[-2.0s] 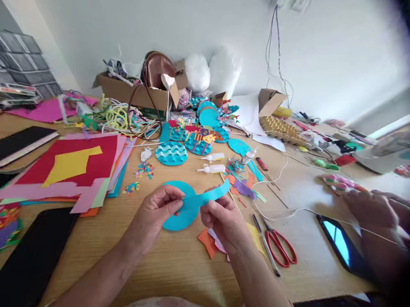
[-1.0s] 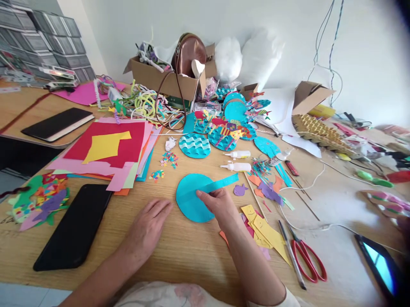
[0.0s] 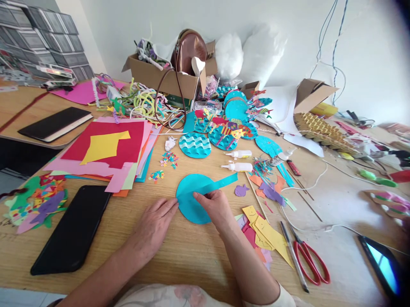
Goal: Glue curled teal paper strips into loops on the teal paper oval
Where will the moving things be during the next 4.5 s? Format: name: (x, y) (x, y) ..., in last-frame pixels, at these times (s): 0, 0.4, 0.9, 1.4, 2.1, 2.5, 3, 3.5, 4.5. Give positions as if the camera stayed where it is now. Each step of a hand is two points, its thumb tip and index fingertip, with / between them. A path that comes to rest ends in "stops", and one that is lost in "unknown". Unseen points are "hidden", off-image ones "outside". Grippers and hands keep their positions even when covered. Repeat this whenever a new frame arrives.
left hand: (168, 214)/(180, 205) (168, 213)/(180, 206) (170, 213)/(180, 207) (171, 215)/(180, 207) (169, 213)/(179, 202) (169, 211)/(178, 202) (189, 199)/(204, 189) (223, 175)/(224, 166) (215, 188)/(220, 183)
right hand: (193, 193)/(193, 198) (193, 194)/(194, 202) (192, 195)/(200, 209) (189, 197)/(198, 212) (189, 198)/(200, 212) (188, 196)/(202, 210) (189, 198)/(201, 211) (189, 201)/(199, 213) (259, 196)/(256, 198)

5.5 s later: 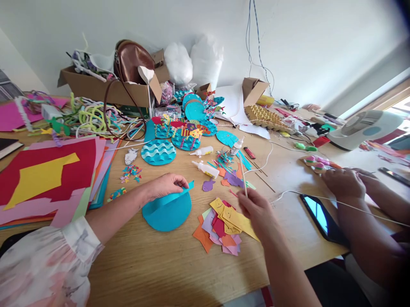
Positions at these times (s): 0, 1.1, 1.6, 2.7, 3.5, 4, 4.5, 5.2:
teal paper strip: (172, 196) (167, 200) (166, 201) stops
pale wooden stick: (244, 181) (191, 173) (190, 174) (188, 175) (188, 176) (188, 176) (193, 174) (189, 175)
right hand: (236, 194)/(237, 198) (189, 190)/(189, 189) stops

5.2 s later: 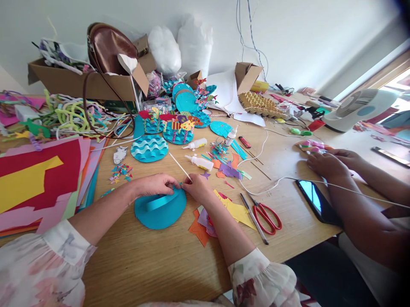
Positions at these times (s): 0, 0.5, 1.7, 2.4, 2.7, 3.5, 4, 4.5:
teal paper strip: (161, 201) (161, 202) (166, 191) stops
pale wooden stick: (183, 171) (182, 171) (207, 183) (210, 200) (204, 203) (173, 228) (186, 211) (182, 209)
left hand: (173, 194)/(181, 191) (173, 194)/(182, 191) (174, 200)/(178, 187) (174, 189)/(175, 183) (163, 196)/(164, 189) (157, 203)/(153, 203) (164, 197)/(160, 197) (167, 198)/(166, 195)
right hand: (183, 185)/(185, 186) (182, 185)/(185, 186) (215, 201)/(210, 193) (220, 217)/(214, 211) (216, 223)/(209, 216) (194, 244)/(180, 242) (201, 234)/(191, 224) (197, 230)/(188, 222)

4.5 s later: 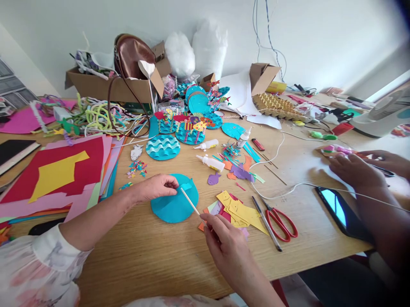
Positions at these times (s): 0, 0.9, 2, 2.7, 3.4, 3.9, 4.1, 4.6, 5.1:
right hand: (208, 227)/(199, 218) (207, 223)/(196, 214) (205, 220)/(195, 211) (205, 220)/(196, 212) (206, 219)/(198, 211) (204, 218)/(195, 210) (204, 218)/(195, 211) (204, 220)/(194, 213) (202, 217)/(193, 214)

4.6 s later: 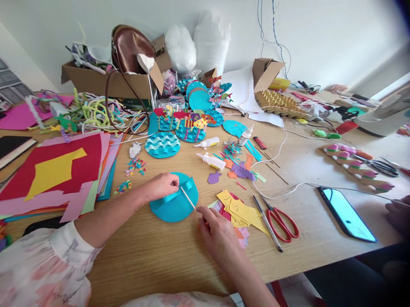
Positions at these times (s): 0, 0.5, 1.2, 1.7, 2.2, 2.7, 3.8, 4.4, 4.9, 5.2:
pale wooden stick: (191, 202) (190, 202) (188, 199) (189, 200) (193, 200) (191, 217) (188, 213) (190, 211) (187, 209) (185, 208)
left hand: (175, 188)/(176, 191) (175, 189)/(177, 190) (176, 188)/(177, 187) (177, 189)/(177, 188) (178, 190)/(177, 188) (175, 193)/(167, 194) (175, 193)/(171, 193) stops
right hand: (204, 220)/(194, 212) (202, 217)/(193, 214) (202, 217)/(192, 212) (202, 216)/(195, 219) (203, 216)/(195, 213) (207, 234)/(197, 232) (199, 230)/(189, 223) (200, 228)/(192, 223) (199, 228)/(191, 225) (197, 226)/(189, 225)

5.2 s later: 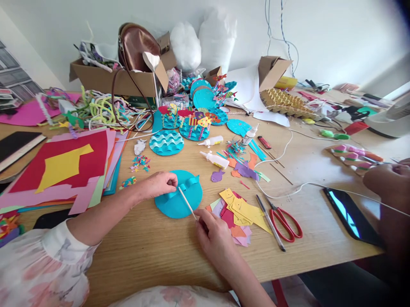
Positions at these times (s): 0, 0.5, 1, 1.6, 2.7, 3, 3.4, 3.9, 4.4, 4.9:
pale wooden stick: (188, 205) (187, 205) (186, 203) (186, 205) (183, 217) (191, 211) (188, 207) (186, 217) (189, 216) (183, 215)
left hand: (176, 190)/(174, 189) (175, 190)/(175, 188) (174, 190)/(176, 189) (175, 191)/(176, 189) (170, 195)/(167, 195) stops
right hand: (200, 223)/(192, 221) (200, 225)/(191, 224) (200, 224)/(193, 226) (201, 224)/(192, 225) (199, 234)/(189, 233) (204, 228)/(195, 227) (201, 224)/(192, 224) (201, 235)/(193, 234) (203, 233)/(194, 231) (199, 234)/(190, 231)

